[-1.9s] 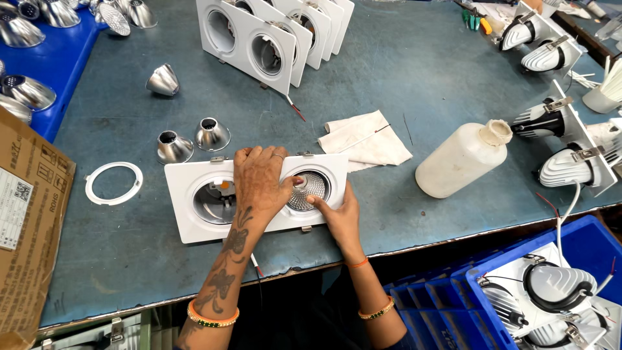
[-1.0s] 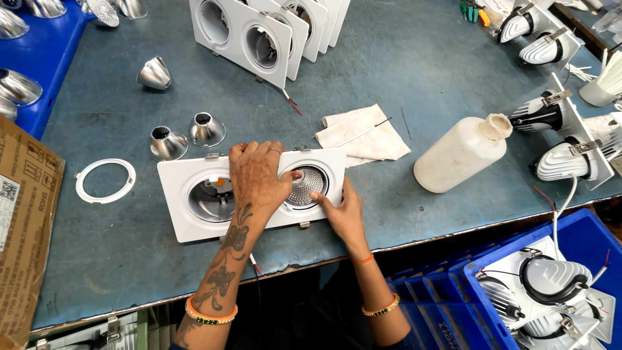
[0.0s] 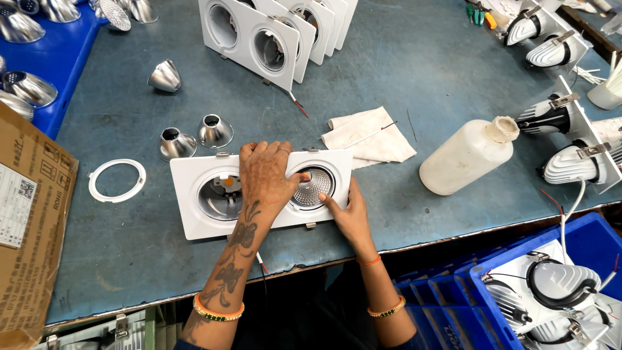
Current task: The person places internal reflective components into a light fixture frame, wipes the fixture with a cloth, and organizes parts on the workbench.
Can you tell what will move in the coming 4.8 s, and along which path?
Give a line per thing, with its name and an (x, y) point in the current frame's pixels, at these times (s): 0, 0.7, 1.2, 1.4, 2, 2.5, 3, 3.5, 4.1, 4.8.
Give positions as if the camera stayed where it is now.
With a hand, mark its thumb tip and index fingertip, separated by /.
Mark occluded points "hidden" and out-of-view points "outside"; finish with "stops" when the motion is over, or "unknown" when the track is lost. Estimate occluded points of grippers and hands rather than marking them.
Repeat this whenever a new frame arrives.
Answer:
silver reflector cup: (312, 187) (312, 183) (315, 184) (317, 186) (320, 174) (322, 173) (327, 192) (328, 185) (303, 211) (303, 211)
silver reflector cup: (177, 143) (177, 143) (177, 143) (177, 143) (177, 143) (177, 143) (177, 143) (177, 143) (177, 143) (136, 146)
left hand: (308, 178)/(290, 153) (306, 169)/(289, 152) (304, 174)/(291, 151) (303, 174)/(290, 152) (307, 169)/(290, 149) (316, 167)/(289, 152) (316, 175)/(289, 156) (317, 168)/(291, 151) (141, 166)/(135, 157) (127, 149)/(138, 149)
right hand: (322, 196)/(332, 177) (315, 195)/(331, 172) (322, 192)/(333, 170) (320, 193)/(331, 173) (311, 197)/(334, 171) (305, 193)/(338, 176) (307, 200)/(339, 177) (304, 198)/(341, 182) (331, 189)/(341, 178) (349, 193)/(362, 182)

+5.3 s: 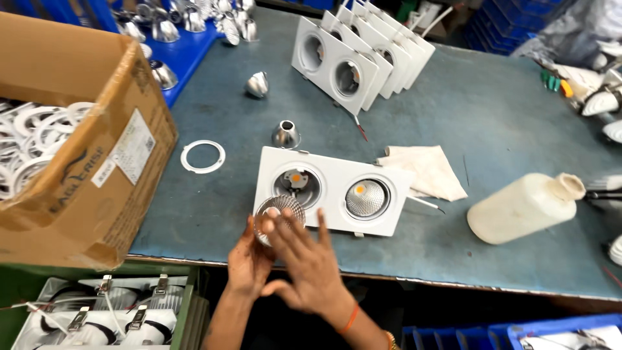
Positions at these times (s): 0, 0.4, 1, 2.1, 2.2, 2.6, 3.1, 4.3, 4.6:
white double-socket light fixture frame: (331, 192) (331, 192) (331, 192) (349, 197) (349, 198) (349, 196) (346, 193) stops
silver reflector cup: (279, 216) (312, 217) (325, 228) (315, 199) stops
left hand: (249, 220)/(272, 217) (278, 220)/(301, 221) (291, 202)/(282, 192) (306, 207)/(285, 192) (307, 207)/(285, 193) (309, 208)/(283, 198) (302, 186)/(278, 191) stops
right hand: (262, 286)/(274, 218) (302, 275)/(310, 216) (322, 240)/(334, 209) (326, 206)/(327, 180) (326, 204)/(328, 180) (325, 200)/(328, 181) (313, 203)/(344, 164) (314, 203)/(339, 168) (327, 195)/(332, 185)

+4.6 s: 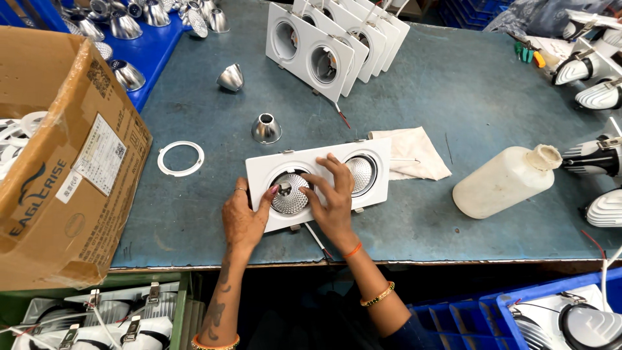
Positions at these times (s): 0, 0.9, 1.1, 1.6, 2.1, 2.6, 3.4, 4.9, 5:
silver reflector cup: (290, 194) (289, 193) (288, 192) (286, 190) (287, 189) (287, 189) (288, 187) (286, 181) (285, 180)
right hand: (303, 190)/(306, 179) (297, 199)/(302, 172) (302, 198)/(302, 173) (301, 193)/(304, 173) (302, 191)/(303, 172) (300, 187)/(306, 165) (302, 186)/(301, 148) stops

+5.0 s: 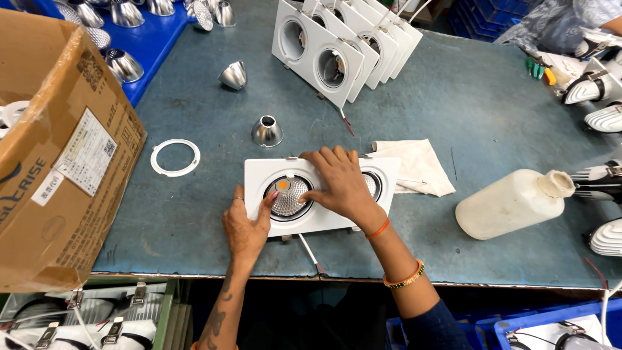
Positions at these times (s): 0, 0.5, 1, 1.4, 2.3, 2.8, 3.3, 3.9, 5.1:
silver reflector cup: (288, 196) (288, 192) (288, 192) (287, 197) (276, 202) stops
white plastic retaining ring: (175, 157) (175, 157) (175, 157) (175, 157) (175, 157) (184, 152) (146, 165) (333, 227) (356, 246)
left hand: (276, 193)/(257, 194) (278, 193)/(261, 190) (275, 190)/(260, 186) (264, 190)/(259, 190) (231, 192)/(238, 208) (197, 168)/(189, 157) (140, 186)/(141, 190) (288, 232)/(294, 220) (339, 225)/(339, 222)
right hand: (301, 203)/(302, 157) (302, 201)/(304, 160) (298, 205)/(306, 158) (318, 190)/(332, 146) (367, 212)/(378, 197) (375, 206)/(384, 191) (394, 205)/(399, 197) (301, 298)/(296, 229) (365, 250)/(376, 219)

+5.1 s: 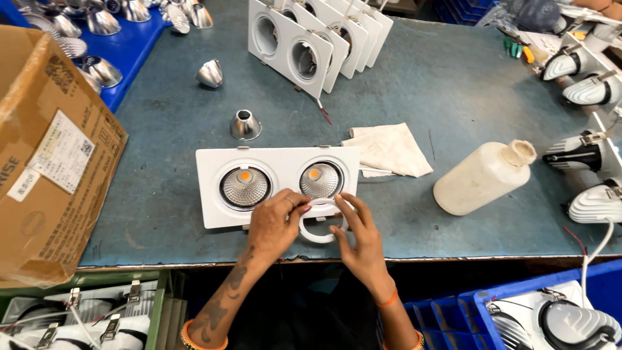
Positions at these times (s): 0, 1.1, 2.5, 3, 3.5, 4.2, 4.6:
white plastic retaining ring: (322, 221) (269, 212) (251, 187) stops
left hand: (307, 204)/(307, 201) (248, 230)/(243, 210) (237, 200)/(228, 186) (235, 198)/(232, 199) (234, 201)/(214, 193) (239, 189)/(218, 179) (238, 188)/(212, 176)
right hand: (333, 225)/(340, 195) (287, 213)/(295, 198) (275, 189)/(282, 180) (270, 179)/(273, 174) (266, 178)/(272, 166) (263, 180)/(268, 141) (262, 177)/(268, 146)

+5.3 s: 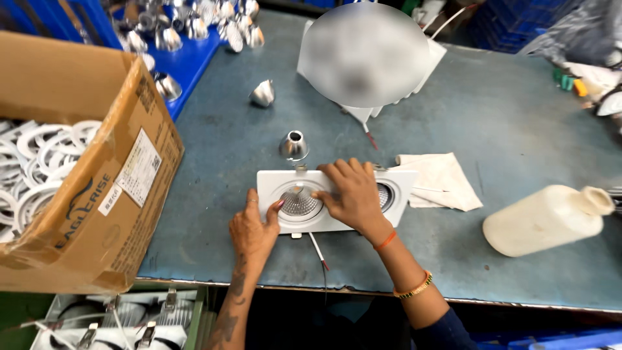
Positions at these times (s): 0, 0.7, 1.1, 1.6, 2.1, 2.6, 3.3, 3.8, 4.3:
white double-socket light fixture frame: (335, 200) (340, 201) (335, 198) (345, 202) (333, 206) (337, 213) (346, 207) (347, 207) (352, 203)
white plastic retaining ring: (298, 202) (302, 200) (302, 200) (302, 200) (302, 200) (302, 200) (335, 232) (339, 235) (350, 233)
left hand: (280, 200)/(258, 193) (267, 185)/(267, 200) (266, 183)/(267, 202) (276, 189)/(273, 199) (269, 195)/(268, 205) (316, 254)/(310, 253) (308, 207)/(315, 215) (302, 214)/(311, 209) (312, 211)/(321, 212)
right hand: (313, 193)/(321, 171) (306, 169)/(310, 173) (309, 155)/(313, 167) (303, 118)/(299, 79) (307, 138)/(294, 133) (324, 187)/(308, 189) (333, 230)/(350, 196) (335, 239)/(351, 200) (383, 202)/(384, 172)

